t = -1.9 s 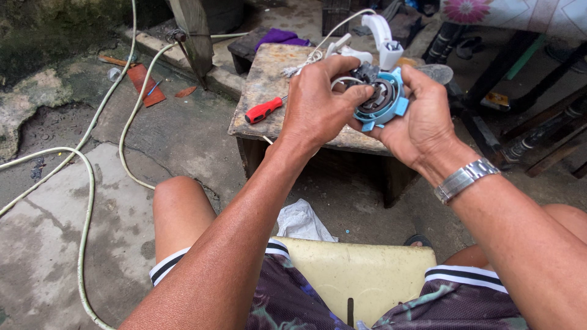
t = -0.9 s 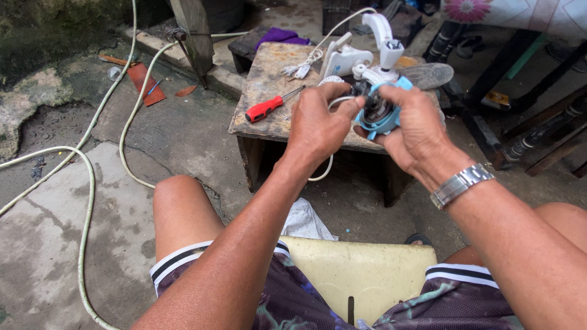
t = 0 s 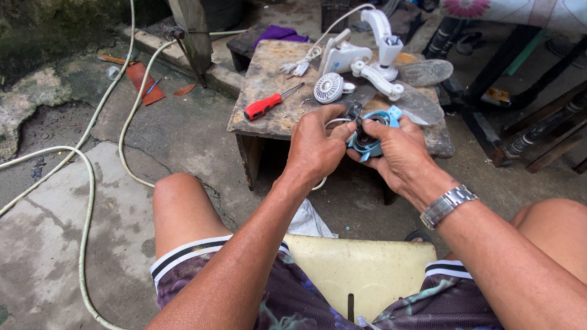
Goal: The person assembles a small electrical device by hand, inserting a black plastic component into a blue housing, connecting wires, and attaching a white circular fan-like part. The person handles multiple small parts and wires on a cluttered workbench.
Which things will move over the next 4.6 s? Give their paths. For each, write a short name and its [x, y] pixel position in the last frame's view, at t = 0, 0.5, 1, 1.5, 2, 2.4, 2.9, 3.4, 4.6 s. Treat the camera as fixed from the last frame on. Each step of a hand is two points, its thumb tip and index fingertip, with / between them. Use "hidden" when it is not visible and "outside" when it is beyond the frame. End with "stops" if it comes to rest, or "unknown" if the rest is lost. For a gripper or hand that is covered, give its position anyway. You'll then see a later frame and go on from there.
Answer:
blue motor housing with white wire: [374, 134] [373, 127] [375, 124] [382, 116] [384, 110] [384, 108] [380, 109] [380, 108] [382, 104]
small black plastic component: [352, 112] [353, 108] [359, 105] [361, 100] [365, 92] [364, 92] [364, 89] [363, 87] [371, 74]
left hand: [352, 125]/[341, 107] [351, 121]/[345, 93] [354, 115]/[352, 96] [357, 110]/[353, 92] [360, 101]/[358, 84] [358, 102]/[357, 85] [357, 96]/[355, 81] [355, 92]/[352, 78] [373, 91]/[363, 59]
right hand: [366, 122]/[372, 113] [392, 96]/[369, 104] [371, 88]/[367, 94] [399, 83]/[378, 92] [394, 83]/[383, 82] [394, 79]/[384, 78] [390, 80]/[382, 80] [380, 87]/[376, 80] [406, 51]/[364, 66]

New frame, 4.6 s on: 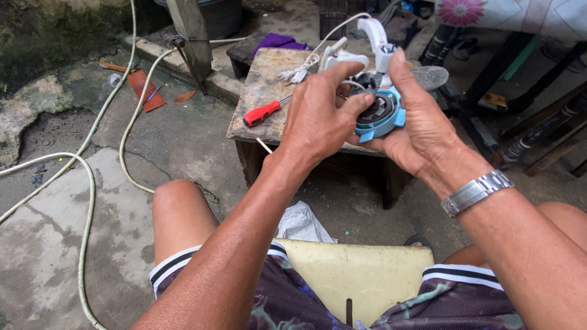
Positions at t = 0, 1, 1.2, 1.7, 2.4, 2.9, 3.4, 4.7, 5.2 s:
blue motor housing with white wire: [379, 111] [385, 141] [383, 134] [377, 127] [362, 120] [358, 123] [360, 118] [357, 124] [359, 123]
small black plastic component: [368, 82] [369, 116] [380, 107] [373, 103] [356, 102] stops
white round vented cover: [326, 91] [326, 91] [326, 91] [326, 91] [326, 91] [325, 89] [326, 88] [295, 83] [294, 85]
left hand: [370, 97]/[360, 66] [381, 123]/[374, 103] [377, 127]/[370, 101] [373, 119]/[357, 93] [335, 93]/[334, 105] [331, 100]/[310, 83] [341, 95]/[314, 79] [276, 68]/[302, 79] [274, 73]/[301, 81]
right hand: [401, 59]/[361, 73] [377, 108]/[369, 114] [372, 111]/[366, 111] [369, 104]/[368, 104] [353, 105]/[358, 107] [348, 108]/[354, 112] [353, 103]/[356, 109] stops

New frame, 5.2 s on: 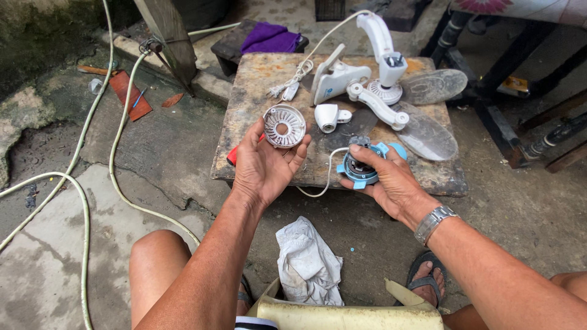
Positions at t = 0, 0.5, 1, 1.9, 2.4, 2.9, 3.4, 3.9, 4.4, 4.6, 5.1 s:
white round vented cover: [283, 126] [292, 133] [300, 137] [308, 141] [306, 144] [307, 148] [306, 148] [304, 150] [304, 151] [304, 151] [305, 156]
left hand: [258, 117]/[292, 119] [271, 123]/[297, 124] [286, 130]/[303, 128] [323, 151]/[296, 131] [322, 151]/[293, 133] [322, 157]/[293, 136] [323, 158]/[294, 137] [321, 161]/[292, 137] [320, 165]/[292, 135] [320, 165]/[293, 134] [320, 171]/[293, 137]

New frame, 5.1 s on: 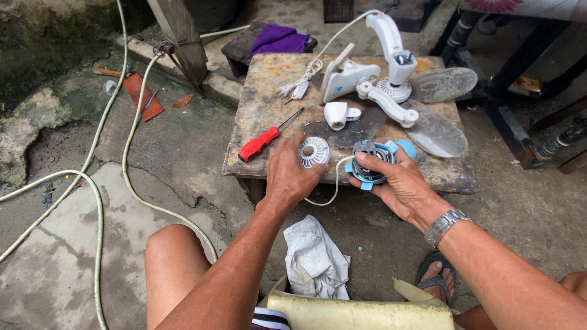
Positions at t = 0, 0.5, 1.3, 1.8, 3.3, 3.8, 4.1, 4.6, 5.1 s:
left hand: [326, 169]/[300, 136] [327, 176]/[303, 137] [295, 158]/[300, 139] [360, 164]/[351, 122] [360, 147]/[356, 125] [330, 129]/[336, 125] [332, 122]/[321, 114] [343, 113]/[316, 106] [344, 125]/[325, 92]
right hand: [362, 157]/[370, 143] [363, 153]/[370, 143] [366, 149]/[370, 142] [385, 138]/[370, 141] [383, 147]/[372, 147] [377, 136]/[370, 143] [376, 137]/[371, 143] stops

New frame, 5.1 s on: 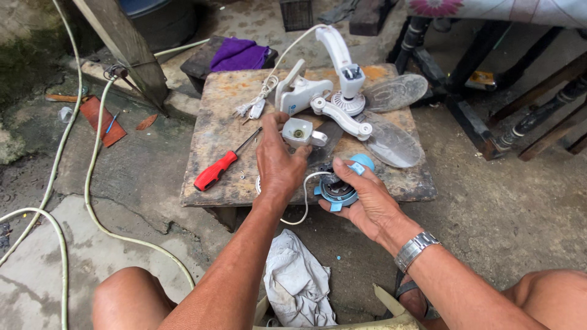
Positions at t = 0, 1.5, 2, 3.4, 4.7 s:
white plastic hinge joint: [300, 133] [286, 139] [287, 137] [280, 134] [285, 139]
left hand: [307, 148]/[284, 118] [294, 151]/[271, 124] [292, 151]/[271, 119] [270, 130]/[282, 134] [289, 145]/[274, 130]
right hand: [339, 164]/[336, 165] [363, 152]/[342, 166] [351, 158]/[338, 165] [346, 164]/[336, 168] [346, 175]/[341, 163]

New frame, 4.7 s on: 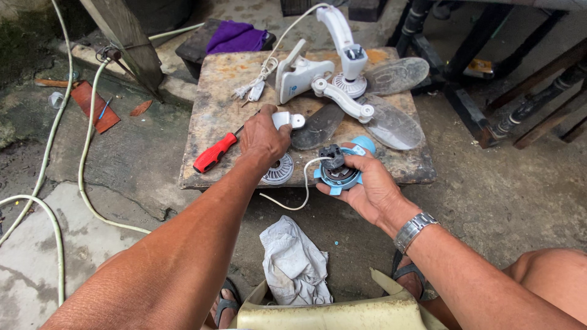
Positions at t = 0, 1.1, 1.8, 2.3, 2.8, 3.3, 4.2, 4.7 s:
blue motor housing with white wire: [339, 171] [336, 170] [336, 175] [341, 176] [353, 174] [373, 183] [375, 180] [353, 179]
small black plastic component: [331, 156] [310, 154] [298, 151] [292, 150] [281, 158] [265, 162] [231, 141] [247, 142]
white plastic hinge joint: [284, 121] [281, 133] stops
left hand: [289, 128]/[273, 112] [319, 175]/[316, 147] [314, 168]/[311, 146] [307, 167]/[309, 146] [301, 171]/[299, 159] [286, 176]/[285, 167] [246, 143]/[240, 135] [266, 148]/[240, 139]
right hand: [346, 156]/[341, 145] [334, 158]/[331, 148] [336, 159]/[334, 152] [335, 156]/[340, 156] [347, 151]/[349, 156] [366, 161]/[370, 167] [376, 156]/[367, 159] [352, 155]/[348, 158]

